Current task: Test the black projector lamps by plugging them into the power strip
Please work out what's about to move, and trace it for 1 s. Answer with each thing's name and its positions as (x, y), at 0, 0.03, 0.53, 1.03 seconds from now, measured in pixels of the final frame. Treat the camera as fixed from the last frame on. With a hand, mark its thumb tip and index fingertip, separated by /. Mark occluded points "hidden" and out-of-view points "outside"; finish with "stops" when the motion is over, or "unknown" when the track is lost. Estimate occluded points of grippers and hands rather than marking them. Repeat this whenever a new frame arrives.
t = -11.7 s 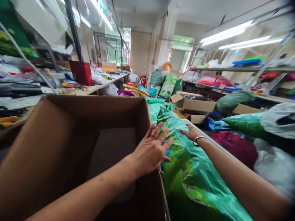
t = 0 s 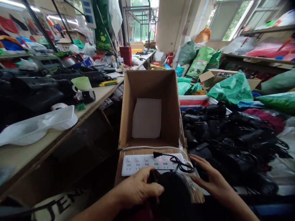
black projector lamp: (173, 193) (175, 194) (150, 170) (141, 140)
left hand: (165, 194)/(164, 181) (167, 197)/(166, 182) (143, 169)/(143, 162) (138, 143)/(134, 141)
right hand: (192, 177)/(188, 159) (188, 176)/(185, 157) (180, 155)/(177, 154) (177, 162)/(175, 163)

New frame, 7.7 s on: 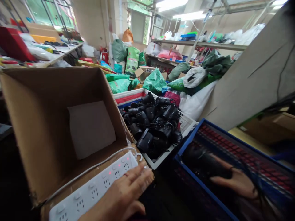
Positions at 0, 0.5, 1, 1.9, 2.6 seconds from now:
black projector lamp: (145, 141) (145, 141) (147, 142) (123, 174) (104, 164)
left hand: (142, 201)/(151, 171) (120, 185)/(125, 163) (115, 173)/(116, 160) (105, 167)/(108, 168) (85, 186)/(87, 168)

